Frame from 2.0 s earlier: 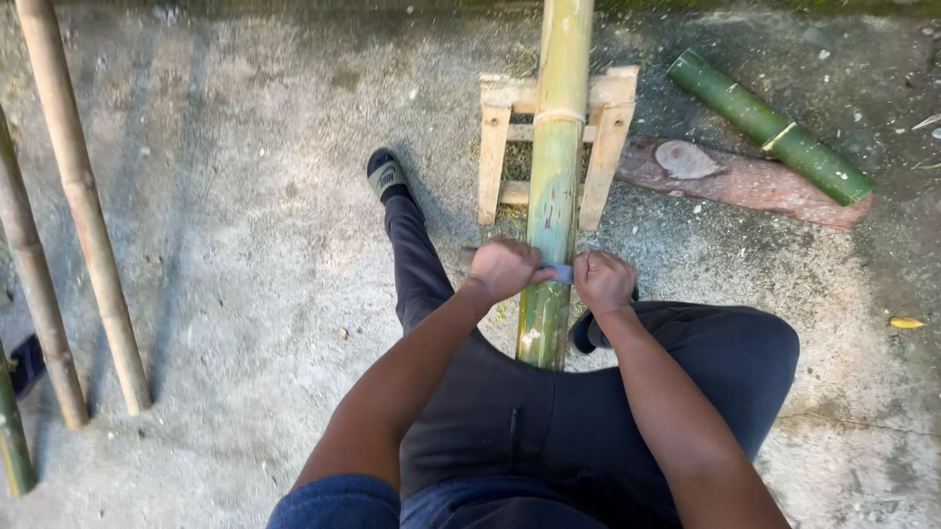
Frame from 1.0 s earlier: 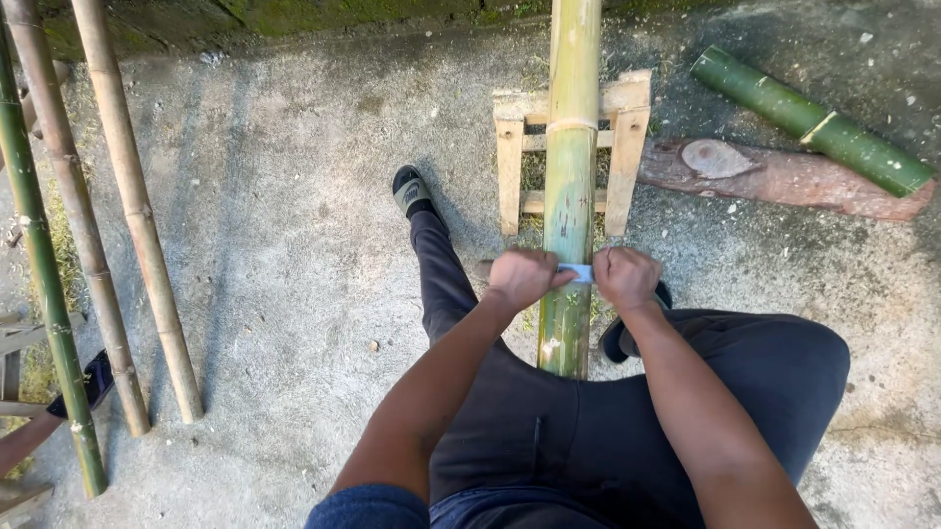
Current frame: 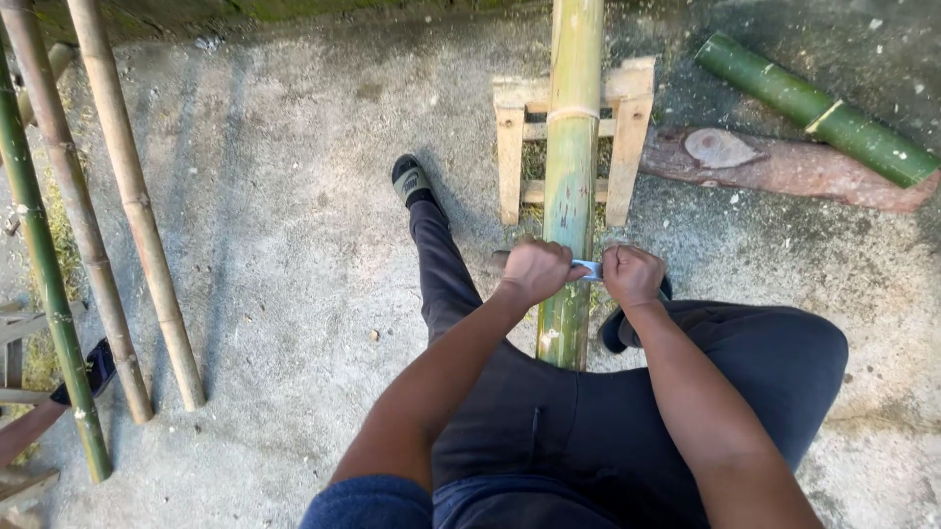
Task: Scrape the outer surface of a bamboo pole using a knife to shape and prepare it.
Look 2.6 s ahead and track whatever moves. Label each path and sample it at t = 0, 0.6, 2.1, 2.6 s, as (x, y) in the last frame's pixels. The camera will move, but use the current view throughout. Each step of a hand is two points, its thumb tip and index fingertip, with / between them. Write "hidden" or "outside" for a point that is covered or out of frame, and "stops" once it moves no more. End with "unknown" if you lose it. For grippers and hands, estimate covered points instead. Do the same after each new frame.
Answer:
metal knife: (579, 269) (577, 271) (602, 220) (675, 195)
left hand: (586, 275)/(549, 268) (584, 278)/(546, 271) (592, 302)/(583, 272) (570, 320)/(578, 300)
right hand: (609, 242)/(614, 264) (605, 250)/(608, 264) (639, 228)/(629, 245) (674, 242)/(657, 275)

